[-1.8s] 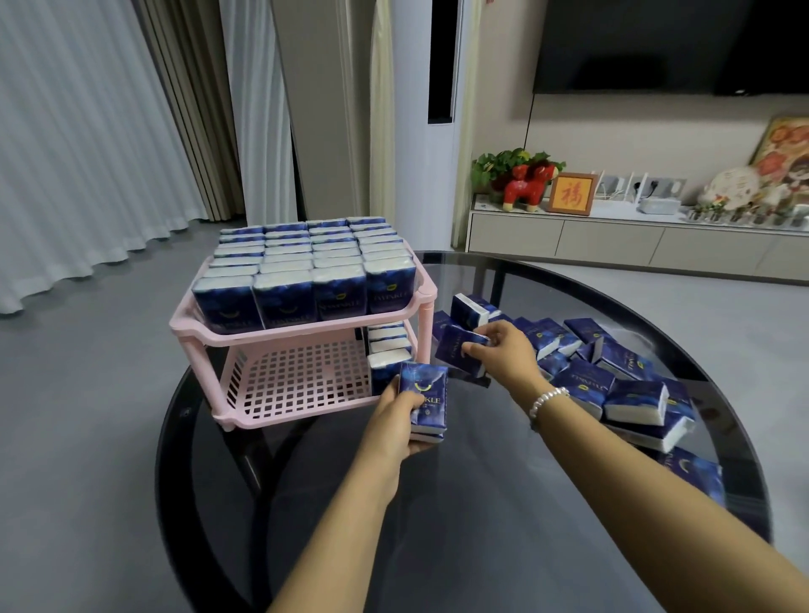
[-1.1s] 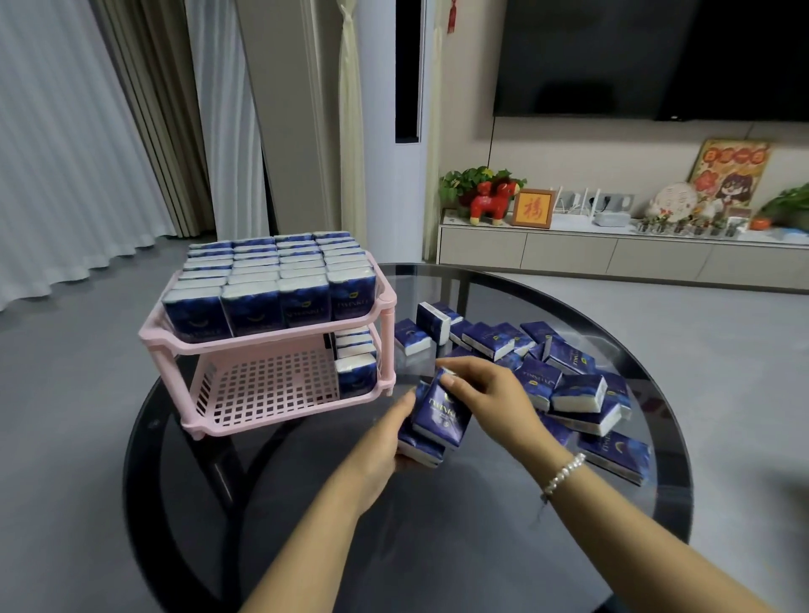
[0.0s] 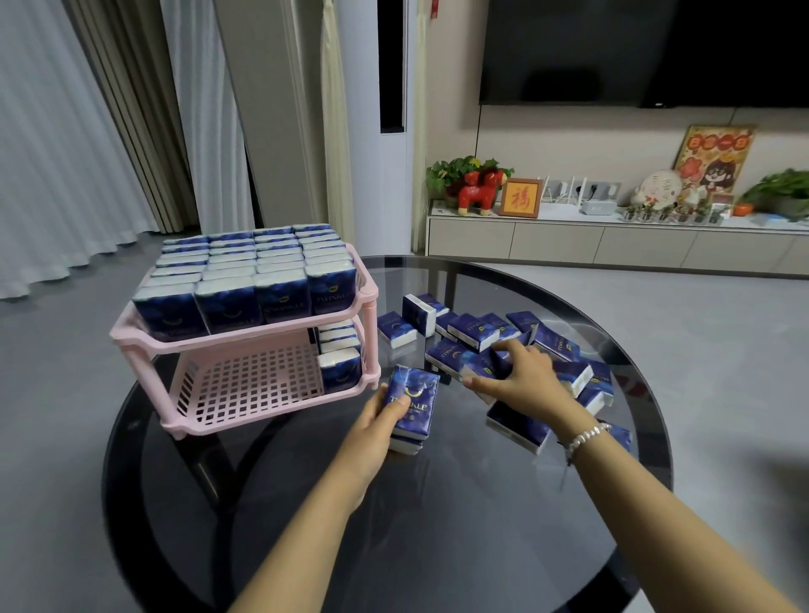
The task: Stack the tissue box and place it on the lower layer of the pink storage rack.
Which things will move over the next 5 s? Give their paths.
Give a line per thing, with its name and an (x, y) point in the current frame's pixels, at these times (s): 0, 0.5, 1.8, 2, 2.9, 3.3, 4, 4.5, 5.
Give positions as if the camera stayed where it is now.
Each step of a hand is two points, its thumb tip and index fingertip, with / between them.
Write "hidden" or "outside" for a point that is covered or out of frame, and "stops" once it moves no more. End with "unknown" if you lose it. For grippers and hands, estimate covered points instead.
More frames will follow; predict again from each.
small stack of blue tissue packs: (408, 423) (384, 409) (329, 442) (335, 442) (276, 363) (288, 351) (297, 345) stops
blue tissue pack: (412, 401) (398, 407) (332, 456) (338, 450) (274, 350) (285, 334) hidden hidden hidden
blue tissue pack: (487, 372) (434, 414) (344, 492) (340, 492) (280, 379) (289, 359) (298, 351) stops
left hand: (414, 399)/(414, 382) (397, 403)/(353, 361) (351, 506)/(280, 403) (366, 504)/(284, 398) (301, 379)/(255, 346) (306, 365)/(274, 336) (303, 353)/(263, 329) stops
right hand: (464, 376)/(492, 346) (434, 355)/(416, 393) (358, 491)/(331, 398) (353, 485)/(329, 401) (362, 363)/(362, 360) (372, 364)/(365, 359) stops

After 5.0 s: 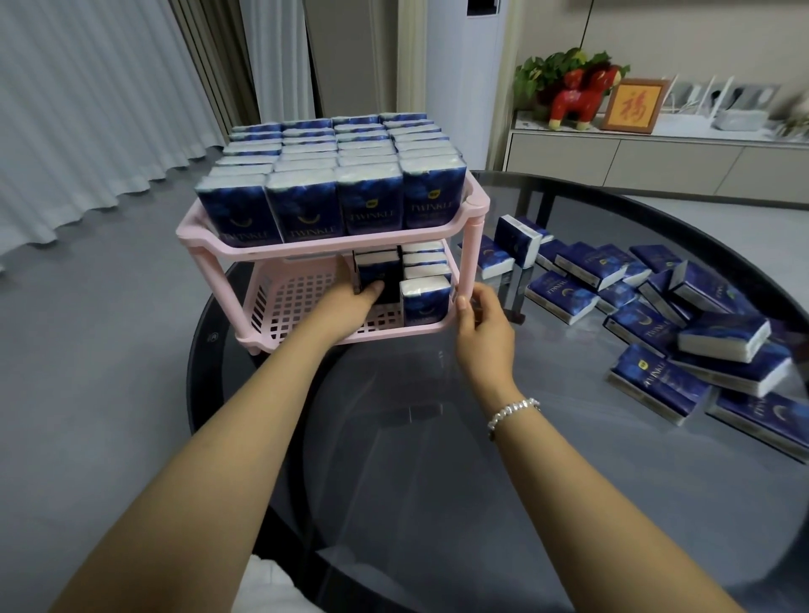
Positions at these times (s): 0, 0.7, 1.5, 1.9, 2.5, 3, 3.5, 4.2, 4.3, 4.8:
blue tissue pack: (492, 258) (492, 258) (517, 285) (490, 325) (479, 314) (470, 318) (441, 360) (451, 382) (444, 383) (444, 403)
blue tissue pack: (517, 241) (517, 241) (517, 241) (515, 235) (495, 247) (494, 242) (547, 345) (532, 353) (524, 358) (461, 363)
left hand: (381, 279)/(340, 251) (469, 321)/(481, 326) (483, 315)/(480, 303) (497, 323)/(476, 309) (485, 310)/(459, 300) (477, 314)/(454, 304) (456, 360)/(454, 344) (437, 351)/(460, 366) (427, 339)/(457, 366) (475, 383)/(466, 368)
right hand: (465, 295)/(459, 287) (515, 266)/(505, 249) (512, 282)/(514, 265) (517, 255)/(513, 241) (496, 247)/(504, 226) (492, 241)/(504, 241) (559, 357)/(567, 356) (546, 391)/(528, 376) (550, 402)/(507, 349) (485, 359)/(477, 347)

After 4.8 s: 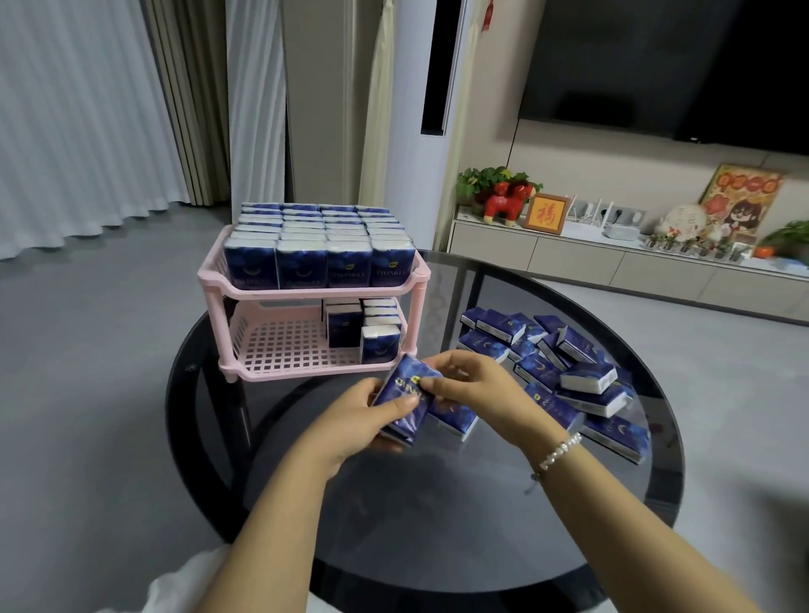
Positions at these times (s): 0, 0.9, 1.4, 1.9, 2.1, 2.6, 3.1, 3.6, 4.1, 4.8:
blue tissue pack: (394, 412) (382, 410) (404, 419) (405, 374) (405, 376) (381, 352) (325, 312) (343, 307) (349, 313) (356, 315)
blue tissue pack: (407, 393) (386, 389) (411, 410) (406, 387) (408, 390) (385, 362) (327, 321) (344, 315) (349, 322) (358, 325)
blue tissue pack: (454, 416) (441, 397) (425, 393) (412, 416) (413, 419) (387, 392) (331, 346) (343, 342) (347, 346) (359, 348)
left hand: (417, 395)/(411, 389) (381, 384)/(389, 363) (419, 382)/(421, 368) (413, 428)/(390, 358) (418, 433)/(374, 357) (395, 401)/(375, 351) (338, 350)/(310, 313) (348, 345)/(325, 306) (351, 349)/(331, 348) (368, 351)/(320, 337)
right hand: (424, 377)/(419, 370) (444, 392)/(445, 366) (421, 373)/(415, 347) (416, 411)/(409, 349) (421, 423)/(410, 360) (408, 380)/(400, 342) (405, 346)/(405, 330) (405, 348)/(405, 330) (405, 348)/(405, 328) (412, 344)/(411, 327)

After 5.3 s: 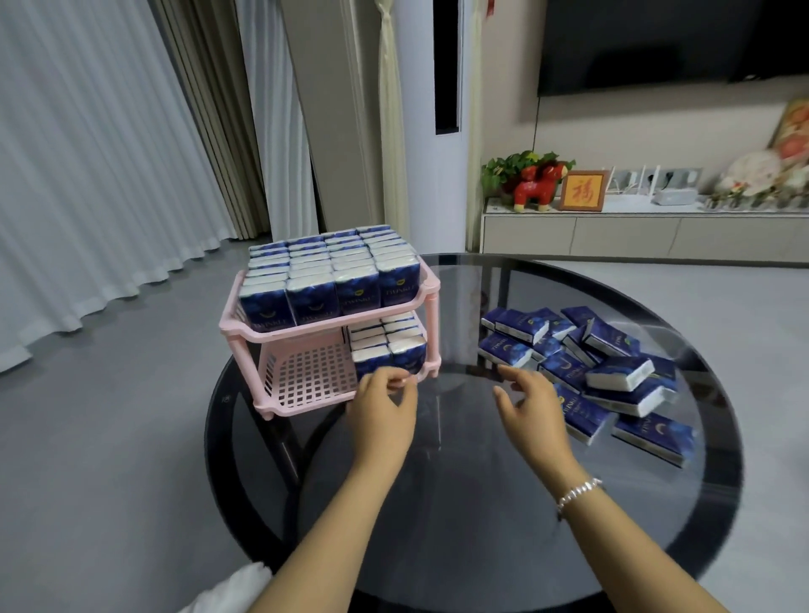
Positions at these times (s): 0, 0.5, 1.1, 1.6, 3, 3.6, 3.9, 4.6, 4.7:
blue tissue pack: (580, 413) (561, 411) (516, 415) (485, 394) (406, 392) (385, 395) (387, 397) (408, 410) (408, 413)
blue tissue pack: (619, 373) (619, 373) (616, 373) (537, 384) (426, 384) (401, 384) (405, 385) (418, 403) (418, 406)
blue tissue pack: (628, 398) (628, 398) (613, 397) (552, 408) (448, 431) (452, 420) (452, 373) (426, 388) (428, 392)
blue tissue pack: (654, 436) (654, 436) (627, 430) (563, 445) (471, 456) (471, 456) (471, 456) (471, 456) (494, 451)
blue tissue pack: (565, 370) (565, 370) (565, 370) (511, 370) hidden (450, 379) stops
left hand: (408, 377)/(407, 376) (553, 402)/(531, 381) (515, 407)/(496, 385) (485, 382)/(468, 364) (429, 384)/(414, 361) (395, 381)/(390, 369) (400, 383)/(395, 368) (420, 384)/(415, 379) (421, 388)/(417, 382)
right hand: (490, 386)/(493, 363) (586, 423)/(585, 409) (618, 376)/(644, 353) (539, 390)/(552, 368) (425, 368)/(443, 374) (447, 415)/(462, 420) (458, 374)/(449, 389) (475, 392)/(474, 383) (491, 418)/(500, 402)

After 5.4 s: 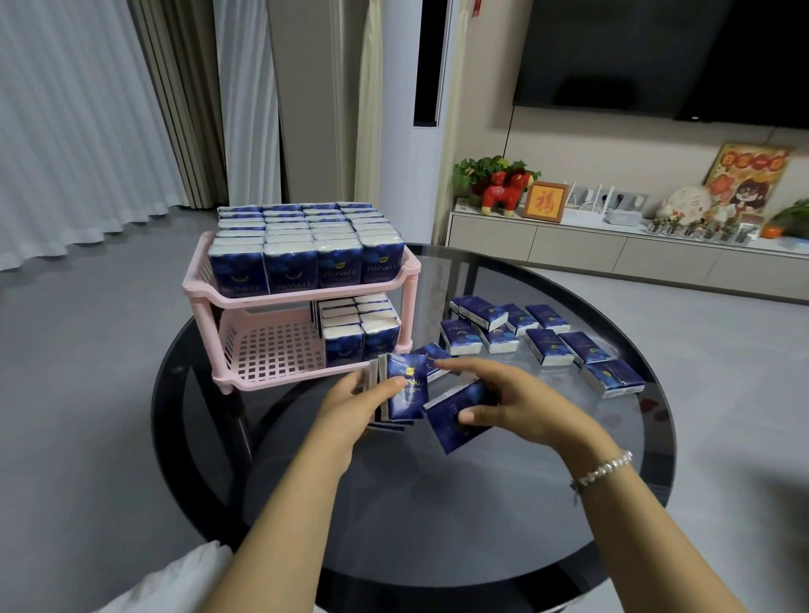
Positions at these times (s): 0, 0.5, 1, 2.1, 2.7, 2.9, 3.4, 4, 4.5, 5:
blue tissue pack: (380, 397) (400, 408) (412, 370) (373, 355) (284, 327) (288, 323) hidden hidden hidden hidden
blue tissue pack: (392, 393) (412, 406) (418, 378) (378, 366) (286, 340) (289, 336) hidden hidden hidden hidden
blue tissue pack: (406, 386) (422, 402) (425, 388) (383, 378) (287, 353) (288, 350) hidden hidden hidden hidden
blue tissue pack: (460, 415) (442, 401) (436, 422) (386, 412) (278, 386) (275, 372) (275, 348) (291, 332) stops
left hand: (410, 377)/(399, 366) (438, 398)/(425, 379) (428, 445)/(402, 364) (391, 437)/(365, 350) (285, 403)/(222, 359) (272, 381)/(202, 341) (246, 368)/(220, 359) stops
right hand: (458, 413)/(434, 368) (434, 396)/(424, 348) (446, 429)/(431, 365) (401, 425)/(369, 339) (292, 397)/(282, 324) (283, 378)/(283, 304) (275, 351)/(281, 305) (293, 330)/(293, 313) (292, 335)/(272, 313) (296, 326)/(275, 321)

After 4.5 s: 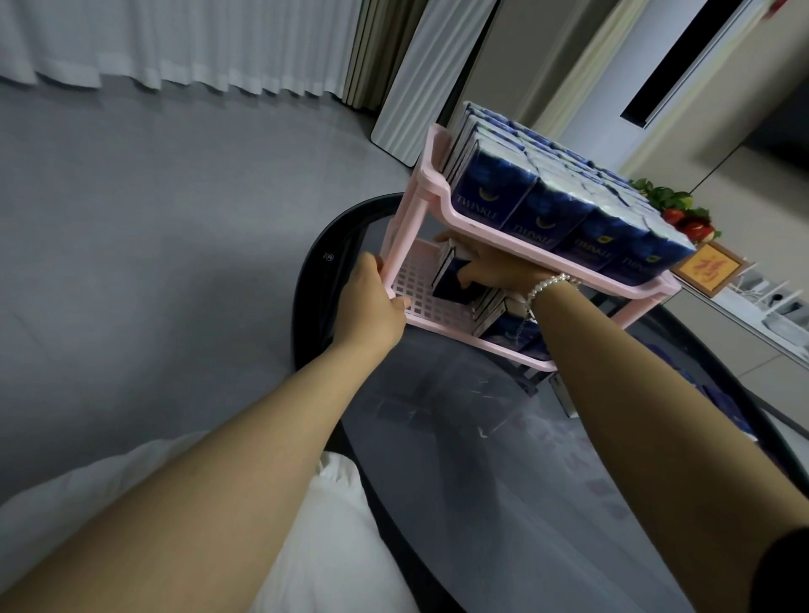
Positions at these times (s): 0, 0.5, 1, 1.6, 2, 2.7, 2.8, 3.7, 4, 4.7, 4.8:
blue tissue pack: (633, 380) (633, 380) (633, 380) (633, 380) (633, 380) (633, 380) (633, 380) (641, 405) (672, 429) (619, 404) (618, 401)
left hand: (405, 293)/(384, 267) (406, 293)/(383, 266) (406, 292)/(383, 263) (433, 299)/(398, 259) (503, 350)/(477, 308) (591, 390)/(573, 367) (602, 395)/(587, 373) (581, 375)/(571, 367) (604, 378)/(594, 379) (613, 391)/(602, 373) (611, 386)/(604, 370)
right hand: (456, 283)/(442, 248) (465, 275)/(444, 258) (448, 285)/(444, 236) (486, 287)/(489, 253) (571, 373)/(560, 349) (626, 403)/(621, 391) (633, 402)/(632, 388) (627, 412)/(645, 392) (687, 429)/(696, 410) (681, 366)/(701, 359) (669, 368)/(693, 365)

